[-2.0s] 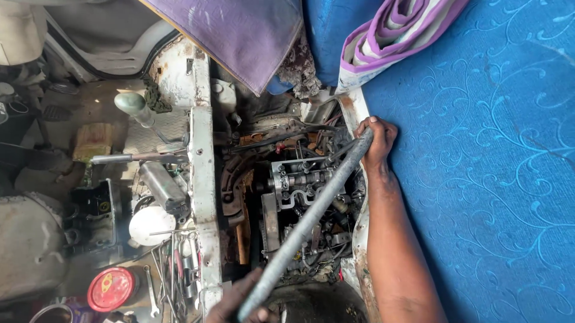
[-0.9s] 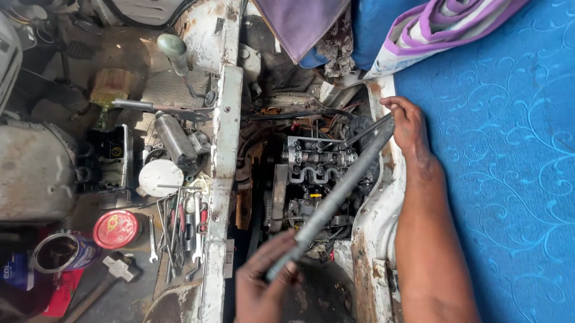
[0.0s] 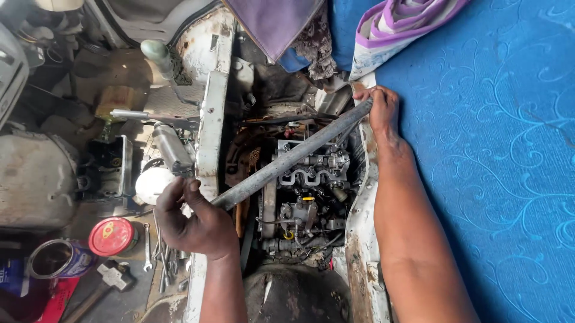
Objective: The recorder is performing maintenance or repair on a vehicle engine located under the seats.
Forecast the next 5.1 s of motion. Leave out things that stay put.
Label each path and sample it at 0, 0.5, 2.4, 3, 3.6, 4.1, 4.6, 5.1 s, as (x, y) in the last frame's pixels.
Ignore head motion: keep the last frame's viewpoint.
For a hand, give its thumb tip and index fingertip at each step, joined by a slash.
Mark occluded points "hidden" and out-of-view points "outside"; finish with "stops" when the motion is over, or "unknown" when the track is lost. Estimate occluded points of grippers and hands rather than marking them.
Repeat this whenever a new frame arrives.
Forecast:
long grey metal pipe: (283, 161) (277, 158) (278, 70) (282, 108) (318, 198) (330, 211) (329, 213) (337, 203)
left hand: (179, 185)/(173, 184) (161, 173)/(163, 172) (215, 51)/(194, 42) (228, 121)/(192, 121) (274, 284)/(275, 234) (292, 301)/(292, 260) (299, 284)/(290, 268) (275, 291)/(285, 281)
right hand: (374, 88)/(363, 99) (373, 84)/(369, 97) (384, 78)/(377, 92) (385, 89)/(377, 98) (380, 96)/(370, 110) (374, 109)/(362, 107) (371, 104)/(363, 108) (376, 92)/(364, 90)

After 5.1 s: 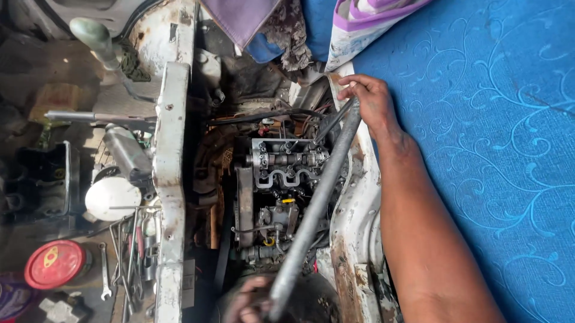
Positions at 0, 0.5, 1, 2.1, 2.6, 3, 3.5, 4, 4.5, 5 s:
long grey metal pipe: (317, 205) (309, 205) (286, 203) (260, 151) (278, 220) (288, 230) (290, 230) (316, 236) (282, 221) (275, 211)
dark steel socket wrench: (334, 120) (338, 127) (332, 130) (336, 129) (342, 151) (347, 170) (345, 165) (348, 162) (345, 165) (343, 163)
right hand: (352, 87)/(340, 84) (361, 93)/(354, 106) (359, 94)/(353, 106) (360, 88)/(355, 100) (383, 108)/(372, 121) (377, 143)/(368, 152) (375, 145)/(365, 152) (372, 140)/(361, 137) (375, 137)/(363, 146) (371, 133)/(363, 147)

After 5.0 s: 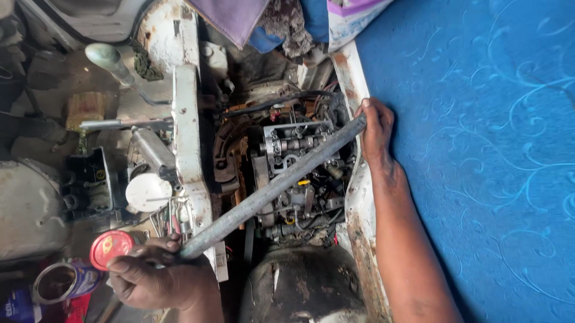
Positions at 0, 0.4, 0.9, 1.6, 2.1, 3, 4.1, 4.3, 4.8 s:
long grey metal pipe: (270, 192) (255, 179) (239, 141) (239, 131) (253, 219) (263, 221) (236, 206) (221, 193) (205, 142)
dark steel socket wrench: (342, 136) (340, 134) (338, 133) (340, 137) (325, 153) (309, 150) (313, 149) (313, 149) (316, 139)
left hand: (110, 264)/(151, 260) (88, 222)/(122, 236) (82, 138)/(101, 162) (101, 109)/(113, 120) (164, 280)/(174, 272) (182, 299)/(176, 286) outside/(93, 312) outside/(66, 269) outside/(17, 152)
right hand: (368, 101)/(362, 116) (368, 102)/(363, 117) (369, 98)/(362, 109) (368, 92)/(361, 107) (353, 111)/(345, 127) (340, 113)/(335, 126) (345, 98)/(338, 110) stops

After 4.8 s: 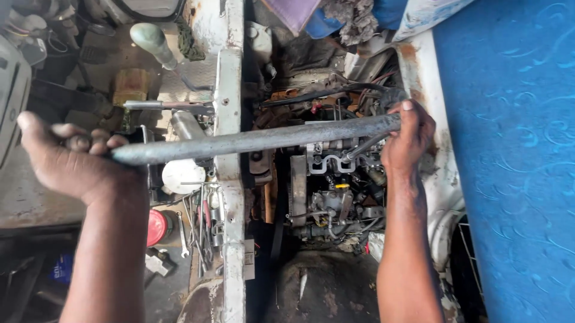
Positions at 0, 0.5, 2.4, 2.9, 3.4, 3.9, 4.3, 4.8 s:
long grey metal pipe: (247, 142) (247, 77) (314, 195) (304, 199) (305, 179) (282, 153) (257, 112) (246, 51)
dark steel socket wrench: (367, 145) (359, 137) hidden (383, 102) (375, 107) (373, 110) (371, 105) (365, 95)
left hand: (16, 126)/(60, 139) outside/(86, 14) unknown
right hand: (410, 105)/(396, 113) (408, 104)/(391, 115) (395, 61)/(384, 80) (403, 46)/(387, 65) (394, 43)/(387, 60) (386, 44)/(383, 62) (384, 46)/(375, 59) (387, 42)/(378, 59)

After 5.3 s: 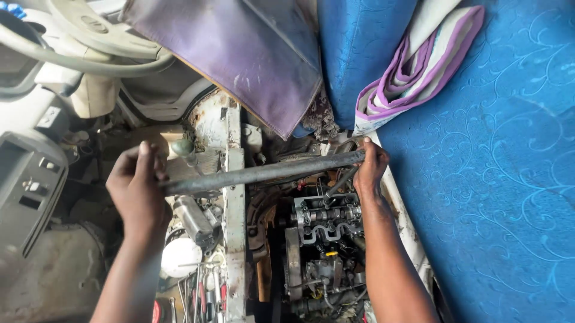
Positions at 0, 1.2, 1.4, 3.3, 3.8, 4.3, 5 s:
long grey metal pipe: (261, 173) (271, 255) (277, 239) hidden (294, 231) (278, 244) (262, 231)
dark steel socket wrench: (342, 181) hidden hidden hidden hidden hidden (317, 190)
left hand: (141, 145)/(154, 151) (183, 322)/(196, 315) (177, 317)/(192, 307) outside outside outside outside/(139, 309)
right hand: (368, 139)/(362, 150) (326, 154)/(320, 156) (327, 147)/(331, 157) unknown

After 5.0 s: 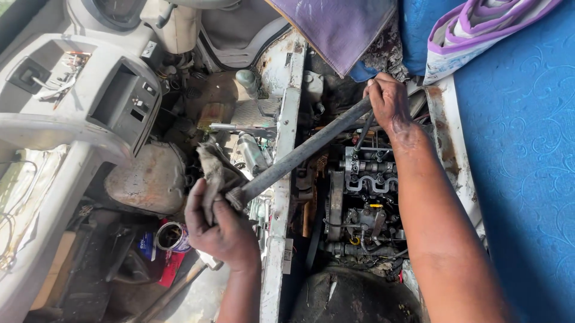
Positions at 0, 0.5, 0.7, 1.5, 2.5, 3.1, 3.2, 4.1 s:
long grey metal pipe: (304, 151) (306, 155) (303, 149) (294, 152) (294, 66) (295, 72) (289, 94) (312, 180)
dirty grey-brown rag: (218, 178) (224, 198) (220, 191) (208, 195) (224, 33) (218, 39) (188, 56) hidden
left hand: (214, 195)/(201, 179) (218, 214)/(217, 197) (204, 200)/(199, 179) (193, 187)/(200, 187) (207, 9)/(210, 21) (210, 12)/(213, 26) (188, 43)/(191, 54) unknown
right hand: (373, 80)/(369, 92) (381, 82)/(373, 88) (380, 81)/(371, 90) (371, 82)/(366, 94) (392, 80)/(383, 86) (394, 88)/(386, 100) (408, 93)/(398, 105) (383, 95)/(374, 106)

